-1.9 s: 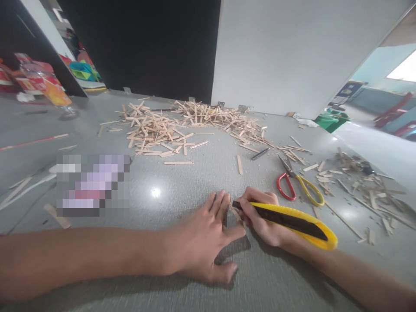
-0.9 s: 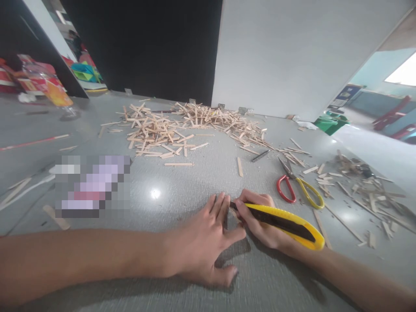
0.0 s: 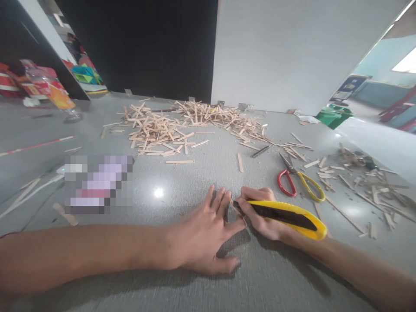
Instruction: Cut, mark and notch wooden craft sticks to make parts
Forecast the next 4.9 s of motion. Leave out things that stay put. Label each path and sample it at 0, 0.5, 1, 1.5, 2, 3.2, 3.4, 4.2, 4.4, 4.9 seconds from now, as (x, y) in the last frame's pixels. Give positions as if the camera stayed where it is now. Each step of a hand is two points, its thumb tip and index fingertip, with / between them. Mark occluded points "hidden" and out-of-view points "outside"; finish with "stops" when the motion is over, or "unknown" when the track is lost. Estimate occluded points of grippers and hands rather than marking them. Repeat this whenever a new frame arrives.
yellow and black utility knife: (282, 216) (292, 219) (297, 220) (297, 213) (273, 197) (254, 205) (253, 207) (252, 207) (251, 206) (245, 209)
wooden craft stick: (237, 210) (235, 196) (229, 194) (230, 193) (230, 174) (227, 204) (226, 205) (226, 206) stops
left hand: (241, 269)/(245, 221) (238, 224)/(228, 183) (248, 208)/(244, 221) (238, 205)/(236, 215) (231, 181)/(227, 195) (217, 202)/(206, 211) (217, 201)/(205, 210) (215, 200)/(205, 211) stops
right hand: (238, 199)/(252, 213) (245, 194)/(248, 206) (242, 195)/(243, 207) (241, 194)/(241, 204) (244, 180)/(240, 169) (252, 208)/(258, 215) (252, 211)/(259, 218) (251, 210)/(257, 217) (252, 209)/(257, 217) (250, 209)/(254, 212)

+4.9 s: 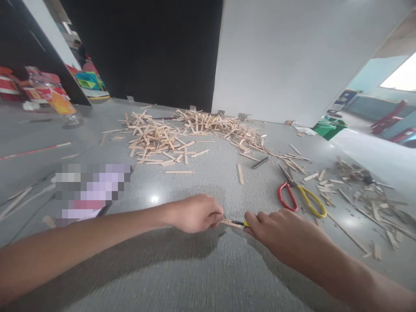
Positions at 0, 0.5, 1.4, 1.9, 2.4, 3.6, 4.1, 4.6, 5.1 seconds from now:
yellow and black utility knife: (247, 224) (246, 219) (279, 214) (290, 247) (310, 223) hidden hidden (275, 236) (287, 238)
wooden craft stick: (231, 224) (231, 220) (241, 188) (245, 182) (249, 180) (249, 161) (240, 165) (240, 160) (233, 162)
left hand: (216, 217)/(210, 230) (219, 216)/(213, 229) (223, 190)/(223, 201) (229, 186)/(224, 200) (229, 186)/(224, 199) (229, 191)/(245, 177) (229, 192)/(224, 213) (224, 188)/(220, 203) (239, 179)/(234, 175)
right hand: (253, 225)/(256, 229) (253, 223)/(256, 227) (273, 217)/(271, 220) (286, 253)/(272, 209) (302, 232)/(281, 196) unknown

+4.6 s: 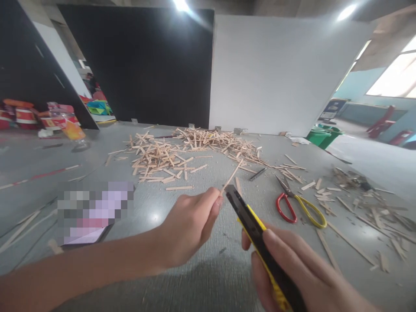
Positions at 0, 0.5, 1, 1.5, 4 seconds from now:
yellow and black utility knife: (265, 248) (277, 249) (303, 247) (286, 204) hidden
scissors with red and yellow handles: (295, 202) (295, 202) (295, 202) (295, 202) (247, 234)
wooden craft stick: (231, 177) (225, 179) (231, 202) (220, 200) (236, 197)
left hand: (218, 203)/(215, 218) (230, 194)/(227, 191) (247, 227)/(233, 216) (244, 217)/(226, 219) (238, 207)/(223, 252)
right hand: (261, 226)/(238, 244) (257, 216)/(242, 242) (285, 224)/(291, 265) (276, 212)/(291, 229) (241, 264)/(224, 251)

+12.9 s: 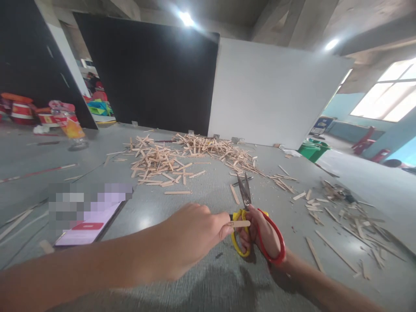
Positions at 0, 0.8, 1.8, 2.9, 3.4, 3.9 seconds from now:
scissors with red and yellow handles: (251, 218) (251, 219) (258, 231) (256, 220) (256, 221) (263, 226)
wooden craft stick: (239, 224) (227, 191) (225, 172) (213, 160) (221, 173) (222, 164)
left hand: (218, 231)/(214, 246) (223, 198)/(218, 213) (227, 186)/(222, 208) (213, 173)/(213, 184) (215, 181)/(222, 190) (219, 174)/(221, 191)
right hand: (246, 201)/(244, 236) (250, 203)/(239, 233) (242, 234)/(261, 259) (244, 226)/(257, 247) (244, 221)/(250, 238) (248, 228)/(259, 252)

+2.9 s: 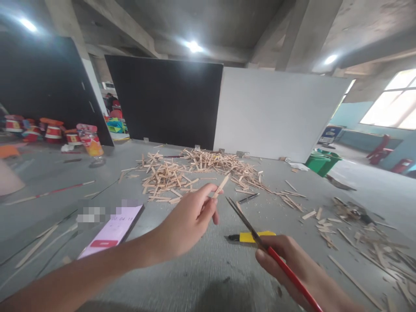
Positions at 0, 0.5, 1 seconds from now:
scissors with red and yellow handles: (263, 245) (263, 246) (270, 252)
wooden craft stick: (221, 185) (228, 197) (230, 190)
left hand: (222, 199)/(221, 208) (223, 206)/(229, 215) (227, 200)/(229, 216)
right hand: (252, 251)/(265, 274) (252, 246)/(258, 264) (255, 254)/(267, 280)

